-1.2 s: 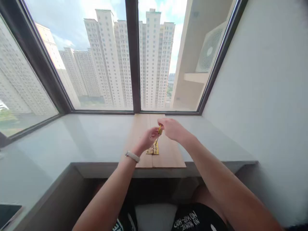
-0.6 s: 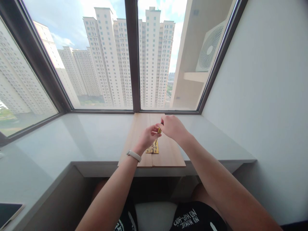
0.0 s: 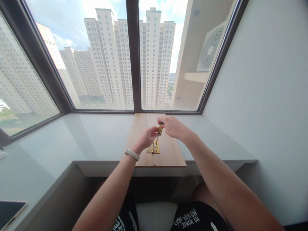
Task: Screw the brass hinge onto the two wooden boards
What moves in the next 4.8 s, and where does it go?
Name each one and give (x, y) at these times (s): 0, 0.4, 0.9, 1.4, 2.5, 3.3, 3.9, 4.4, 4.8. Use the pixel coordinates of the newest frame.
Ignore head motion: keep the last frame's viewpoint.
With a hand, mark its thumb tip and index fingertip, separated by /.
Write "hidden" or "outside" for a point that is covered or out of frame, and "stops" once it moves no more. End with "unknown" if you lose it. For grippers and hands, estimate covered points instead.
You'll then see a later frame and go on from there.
left hand: (161, 134)/(163, 131) (162, 135)/(160, 131) (162, 134)/(164, 130) (164, 135)/(161, 132) (163, 135)/(165, 131) (163, 135)/(165, 132) (163, 135)/(165, 131) (163, 136)/(161, 132) (156, 142)/(160, 139)

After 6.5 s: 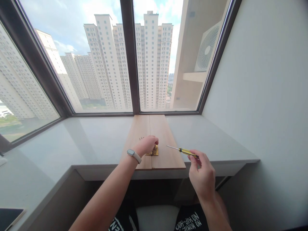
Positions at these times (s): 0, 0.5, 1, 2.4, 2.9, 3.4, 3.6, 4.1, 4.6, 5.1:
yellow and black screwdriver: (183, 151) (180, 153) (181, 154) (178, 152) (160, 149) (165, 149) (165, 149) (159, 146) (155, 147) (147, 144)
small metal screw: (157, 145) (156, 144) (155, 142) (143, 138) (143, 138) hidden hidden hidden hidden hidden
left hand: (156, 144)/(158, 147) (158, 143)/(155, 144) (159, 144)/(159, 142) (142, 135)/(143, 135) (134, 148)/(137, 147) (145, 142)/(150, 141) (145, 140)/(148, 140) (143, 141)/(146, 141) stops
right hand: (193, 157)/(190, 152) (190, 159)/(188, 155) (191, 160)/(189, 156) (188, 159)/(187, 154) (169, 153)/(167, 148) (173, 154)/(171, 150) (174, 154)/(172, 150) (168, 149)/(164, 145) (164, 148)/(159, 145) (152, 144)/(146, 141)

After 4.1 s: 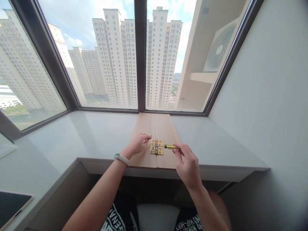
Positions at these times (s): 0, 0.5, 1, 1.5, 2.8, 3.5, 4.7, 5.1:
yellow and black screwdriver: (167, 146) (164, 147) (155, 143) (153, 136) (149, 137) (152, 137) stops
left hand: (149, 140)/(152, 140) (149, 143)/(152, 143) (149, 142)/(152, 142) (154, 140)/(158, 133) (154, 140)/(154, 136) stops
right hand: (177, 150)/(173, 146) (173, 149)/(168, 145) (161, 144)/(154, 140) (155, 134)/(149, 130) (147, 128)/(152, 128) (155, 135)/(152, 135) (154, 134)/(153, 133) (155, 136)/(152, 137)

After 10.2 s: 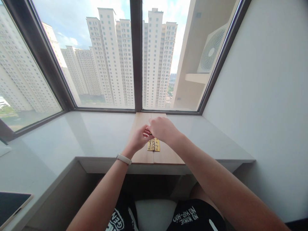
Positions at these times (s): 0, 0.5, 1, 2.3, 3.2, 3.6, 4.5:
yellow and black screwdriver: (151, 133) (151, 130) (152, 133) (165, 128) (172, 144) (168, 142) (168, 142)
small metal screw: hidden hidden hidden (150, 143) (147, 134) (144, 136) (143, 137)
left hand: (155, 136)/(153, 133) (156, 136)/(153, 134) (154, 136)/(154, 134) (151, 143)/(151, 143) (147, 135)/(148, 136) (143, 135)/(142, 136) (140, 142)/(139, 143)
right hand: (150, 128)/(153, 128) (150, 131)/(152, 127) (154, 133)/(150, 131) (173, 125)/(167, 125) (179, 145)/(176, 142) (174, 143)/(170, 142) (172, 141)/(170, 137)

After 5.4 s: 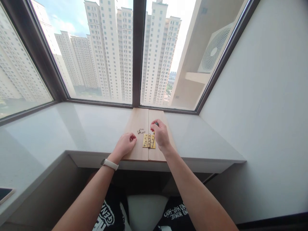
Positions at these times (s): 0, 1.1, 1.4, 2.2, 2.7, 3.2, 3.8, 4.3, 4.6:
left hand: (136, 139)/(136, 140) (157, 134)/(159, 132) (159, 135)/(160, 132) (158, 132)/(160, 128) (159, 133)/(159, 130) (160, 133)/(159, 128) (159, 130)/(158, 129) (160, 132)/(159, 126) (160, 131)/(162, 127)
right hand: (152, 124)/(152, 127) (150, 123)/(158, 124) (151, 122)/(158, 124) (160, 127)/(157, 129) (155, 121)/(161, 124) (159, 127)/(155, 126) (154, 123)/(160, 122) (158, 125)/(157, 124) (159, 126)/(158, 128)

